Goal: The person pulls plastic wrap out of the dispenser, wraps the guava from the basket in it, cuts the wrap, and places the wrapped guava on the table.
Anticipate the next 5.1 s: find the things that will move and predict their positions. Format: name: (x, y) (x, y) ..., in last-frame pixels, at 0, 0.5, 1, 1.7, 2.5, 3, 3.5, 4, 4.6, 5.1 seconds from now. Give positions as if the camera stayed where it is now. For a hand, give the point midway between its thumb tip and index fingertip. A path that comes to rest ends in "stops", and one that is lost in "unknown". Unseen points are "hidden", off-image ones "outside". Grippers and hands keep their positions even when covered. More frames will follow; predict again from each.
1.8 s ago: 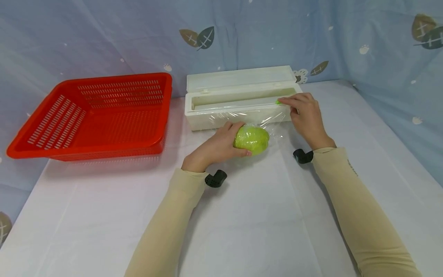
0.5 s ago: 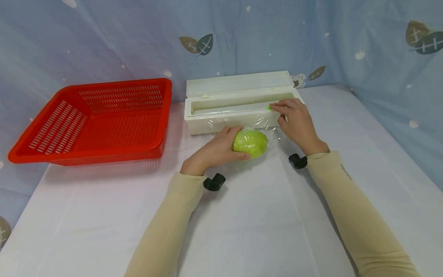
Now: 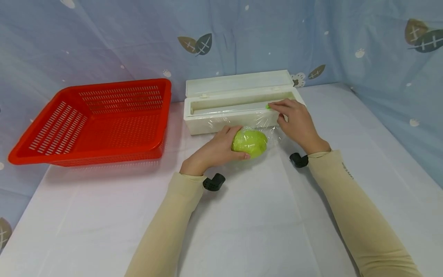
right hand: (275, 108) (271, 109) (275, 107) (285, 107) (294, 116) (293, 108) (278, 102) (274, 105) (270, 107) (269, 108)

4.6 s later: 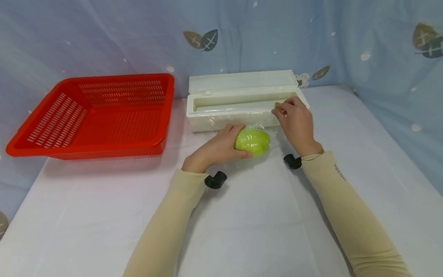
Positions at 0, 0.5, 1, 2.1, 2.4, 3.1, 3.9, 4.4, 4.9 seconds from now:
small green slide cutter: (278, 105) (275, 106) (274, 106) (269, 106) (267, 106) (267, 106) (263, 106) stops
right hand: (275, 107) (274, 108) (273, 109) (273, 108) (271, 108) (264, 107) (266, 104) stops

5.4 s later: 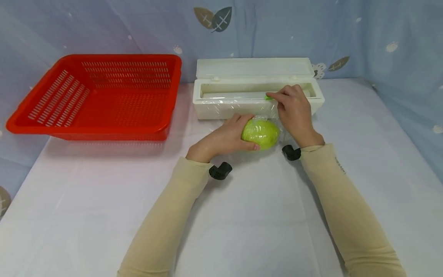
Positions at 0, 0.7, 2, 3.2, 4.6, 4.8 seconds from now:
right hand: (273, 95) (274, 96) (293, 100) (294, 105) (262, 97) (263, 97)

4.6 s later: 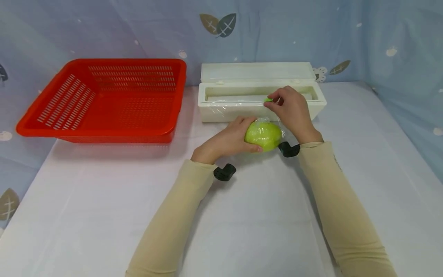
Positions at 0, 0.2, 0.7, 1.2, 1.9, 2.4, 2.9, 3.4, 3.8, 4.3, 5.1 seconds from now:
left hand: (259, 134) (260, 134) (260, 133) (259, 133) (259, 133) (260, 133) (260, 133) (260, 131) (257, 130) (264, 130) (244, 102)
right hand: (266, 101) (266, 101) (266, 101) (266, 101) (265, 100) (265, 100) (269, 96) (270, 94) (269, 107) (255, 125) (252, 132)

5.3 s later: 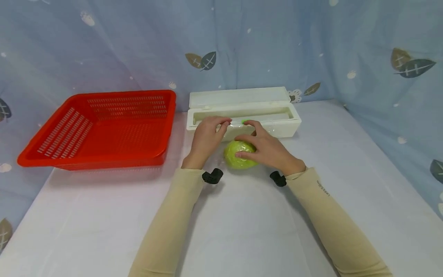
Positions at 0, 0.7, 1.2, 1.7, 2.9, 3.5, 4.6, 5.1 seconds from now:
small green slide cutter: (246, 122) (245, 122) (245, 122) (246, 122) (244, 122) (242, 122) (235, 123) (234, 123)
left hand: (229, 122) (245, 122) (242, 122) (245, 122) (242, 122) (240, 123) (234, 123) (232, 123)
right hand: (235, 148) (236, 143) (237, 140) (237, 140) (239, 138) stops

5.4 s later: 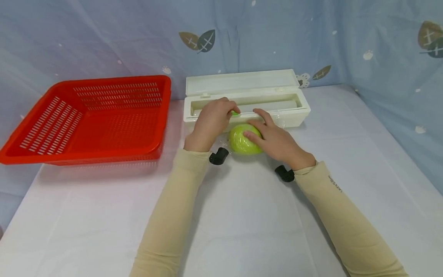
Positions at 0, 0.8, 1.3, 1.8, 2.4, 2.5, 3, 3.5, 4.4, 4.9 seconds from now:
small green slide cutter: (235, 113) (230, 114) (227, 113) (226, 114) (223, 114) (223, 114) (221, 114) (218, 115) (212, 116) (205, 117)
left hand: (233, 114) (228, 115) (226, 114) (224, 114) (222, 114) (221, 114) (219, 114) (217, 113) (210, 114) (203, 114)

